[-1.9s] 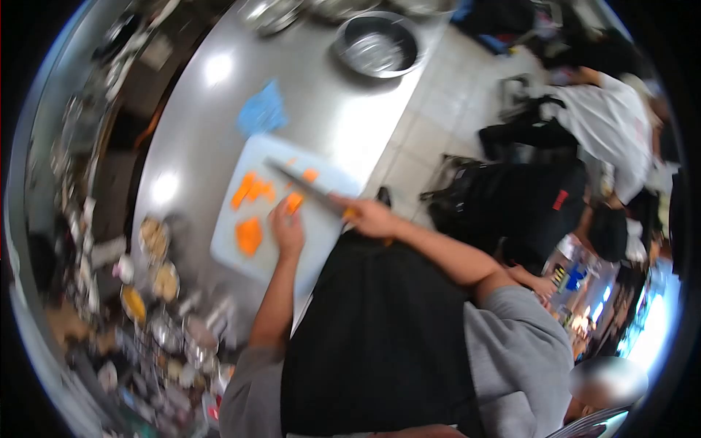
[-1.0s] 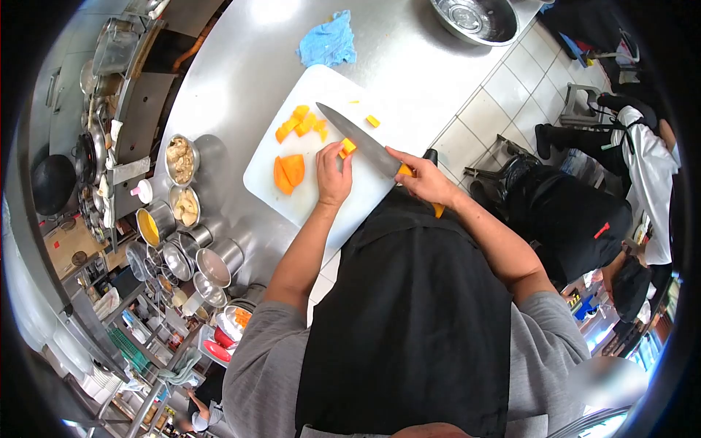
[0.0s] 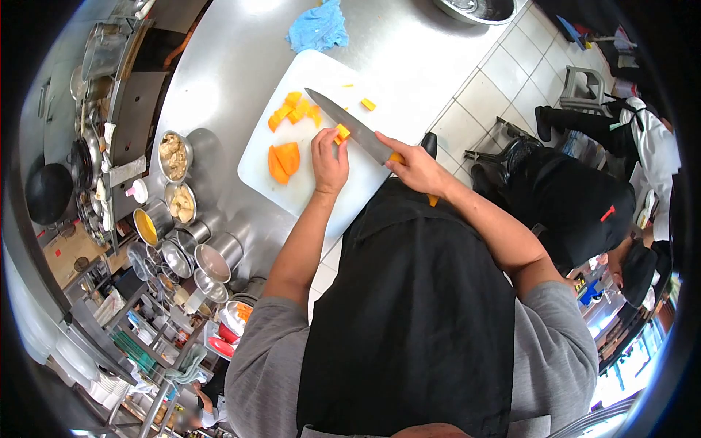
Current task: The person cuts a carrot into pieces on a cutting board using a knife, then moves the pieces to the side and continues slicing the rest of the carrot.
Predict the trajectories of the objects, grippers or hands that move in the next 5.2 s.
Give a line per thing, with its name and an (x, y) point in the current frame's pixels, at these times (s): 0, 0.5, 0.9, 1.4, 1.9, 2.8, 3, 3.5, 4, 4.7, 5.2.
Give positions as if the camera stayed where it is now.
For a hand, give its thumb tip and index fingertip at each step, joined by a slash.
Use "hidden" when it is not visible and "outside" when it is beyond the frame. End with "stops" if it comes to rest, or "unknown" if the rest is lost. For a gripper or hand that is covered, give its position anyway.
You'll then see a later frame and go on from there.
chef's knife with yellow handle: (368, 141) (363, 140) (363, 138) (365, 137) (369, 136) (379, 140) (377, 140) (371, 140) (376, 139) (375, 137) (374, 128)
left hand: (343, 143)/(336, 130) (344, 143)/(336, 131) (343, 143)/(336, 131) (343, 143)/(336, 130) (344, 143)/(336, 130) (345, 140)/(333, 125) (344, 141)/(332, 127) (342, 139)/(331, 124) (342, 135)/(330, 121) (348, 143)/(335, 124) (344, 137)/(333, 116)

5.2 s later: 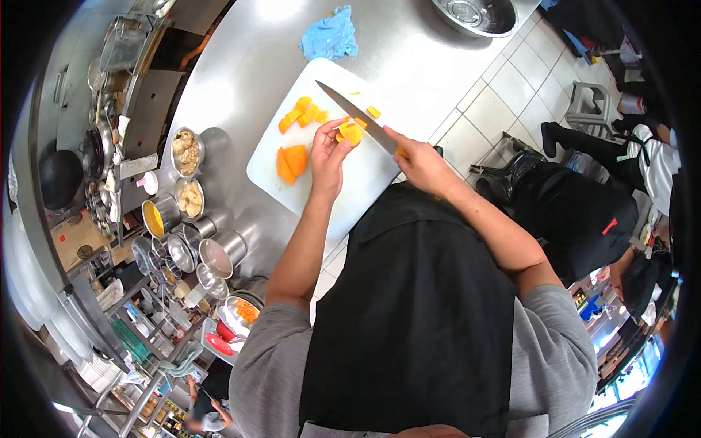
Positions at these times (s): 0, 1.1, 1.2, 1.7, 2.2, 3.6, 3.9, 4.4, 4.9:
chef's knife with yellow handle: (378, 134) (391, 129) (389, 128) (381, 136) (377, 144) (396, 166) (386, 169) (401, 171) (397, 175)
round carrot piece: (349, 134) (339, 132) (340, 133) (343, 138) (335, 148) (342, 155) (343, 156) (343, 157) (344, 164)
left hand: (349, 141)/(340, 121) (336, 140)/(332, 120) (338, 141)/(333, 123) (346, 148)/(334, 137) (340, 155)/(324, 146) (340, 164)/(334, 150) (341, 165)/(334, 149) (346, 167)/(337, 149) (349, 170)/(337, 159)
right hand: (395, 159)/(386, 128) (411, 153)/(405, 125) (410, 153)/(403, 124) (397, 155)/(388, 129) (398, 166)/(387, 140) (419, 189)/(407, 162) (403, 192)/(398, 164) (419, 195)/(412, 166) (415, 195)/(403, 168)

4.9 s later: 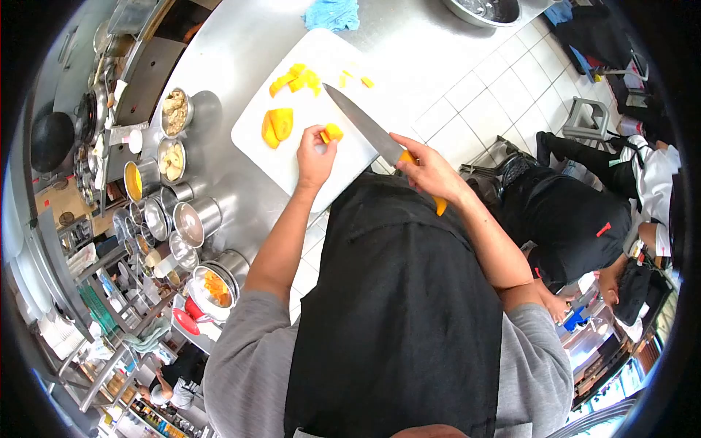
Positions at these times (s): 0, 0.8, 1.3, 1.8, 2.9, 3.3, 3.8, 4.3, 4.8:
chef's knife with yellow handle: (384, 143) (369, 130) (355, 137) (352, 142) (351, 139) (351, 136) (352, 136) (350, 137) (371, 123)
right hand: (402, 165)/(391, 138) (380, 149)/(375, 119) (368, 154)/(360, 127) (366, 158)/(357, 132) (366, 161)/(358, 134) (368, 157)/(357, 131) (369, 162)/(363, 134) (367, 162)/(359, 133) (387, 149)/(380, 120)

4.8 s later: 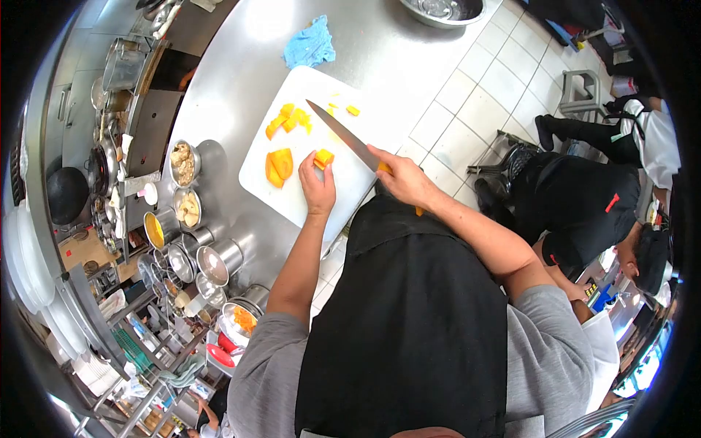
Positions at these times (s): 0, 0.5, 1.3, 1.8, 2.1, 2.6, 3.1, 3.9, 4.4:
chef's knife with yellow handle: (363, 151) (369, 165) (366, 170) (367, 171) (365, 170) (368, 172) (370, 175) (370, 177) (362, 177)
left hand: (327, 166)/(314, 153) (325, 170)/(319, 155) (324, 170)/(316, 167) (327, 169)/(324, 157) (322, 169)/(318, 150) (320, 169)/(319, 159) (321, 168)/(316, 153) (318, 172)/(306, 160) (323, 174)/(314, 159)
right hand: (381, 173)/(370, 146) (393, 190)/(381, 162) (392, 200)/(376, 175) (390, 201)/(376, 172) (395, 205)/(382, 177) (390, 201)/(378, 174) (390, 202)/(377, 172) (392, 203)/(381, 176) (386, 204)/(376, 175)

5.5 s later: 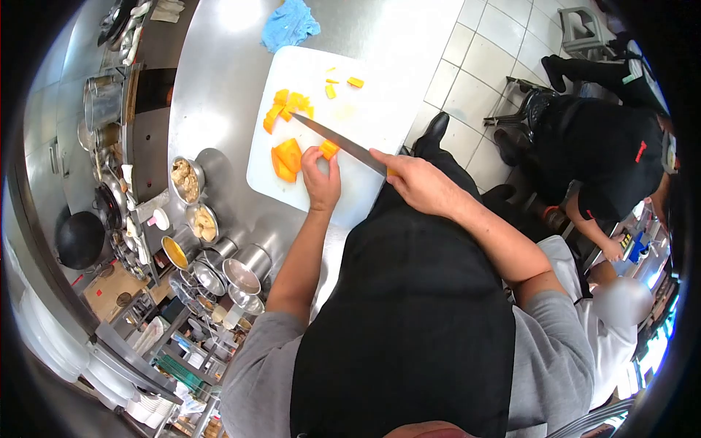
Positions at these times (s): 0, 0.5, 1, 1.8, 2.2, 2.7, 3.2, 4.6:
chef's knife with yellow handle: (363, 155) (357, 160) (354, 162) (359, 149) (374, 147) (379, 158) (383, 165) (406, 148)
round carrot piece: (328, 149) (329, 151) (329, 150) (330, 148) (324, 146) (332, 155) (333, 167) (326, 157)
left hand: (334, 158)/(320, 152) (334, 161)/(318, 154) (335, 161)/(319, 154) (337, 157)/(318, 150) (328, 155)/(307, 139) (330, 161)/(327, 144) (330, 176)/(334, 153) (338, 169)/(324, 149)
right hand: (393, 178)/(374, 147) (395, 187)/(375, 161) (395, 192)/(373, 164) (403, 182)/(379, 155) (409, 176)/(392, 145) (417, 187)/(400, 157) (420, 197)/(405, 165) (442, 177)/(439, 156)

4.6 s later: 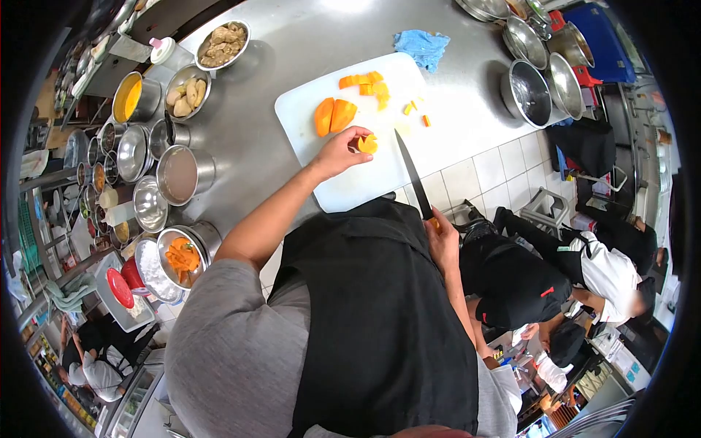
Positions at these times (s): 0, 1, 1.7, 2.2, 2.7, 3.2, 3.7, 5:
round carrot piece: (367, 143) (366, 143) (365, 144) (358, 143) (358, 141) (360, 146) (373, 159) (377, 161)
left hand: (371, 158)/(371, 138) (364, 154)/(363, 136) (355, 150)/(353, 140) (361, 154)/(369, 131) (348, 146)/(346, 127) (366, 153)/(363, 139) (374, 172)/(372, 148) (376, 169)/(375, 153)
right hand: (427, 222)/(434, 207) (410, 213)/(416, 207) (412, 215)/(419, 216) (407, 216)/(414, 217) (407, 214)/(413, 213) (421, 219)/(425, 221) (441, 209)/(444, 207) (425, 208)/(426, 188)

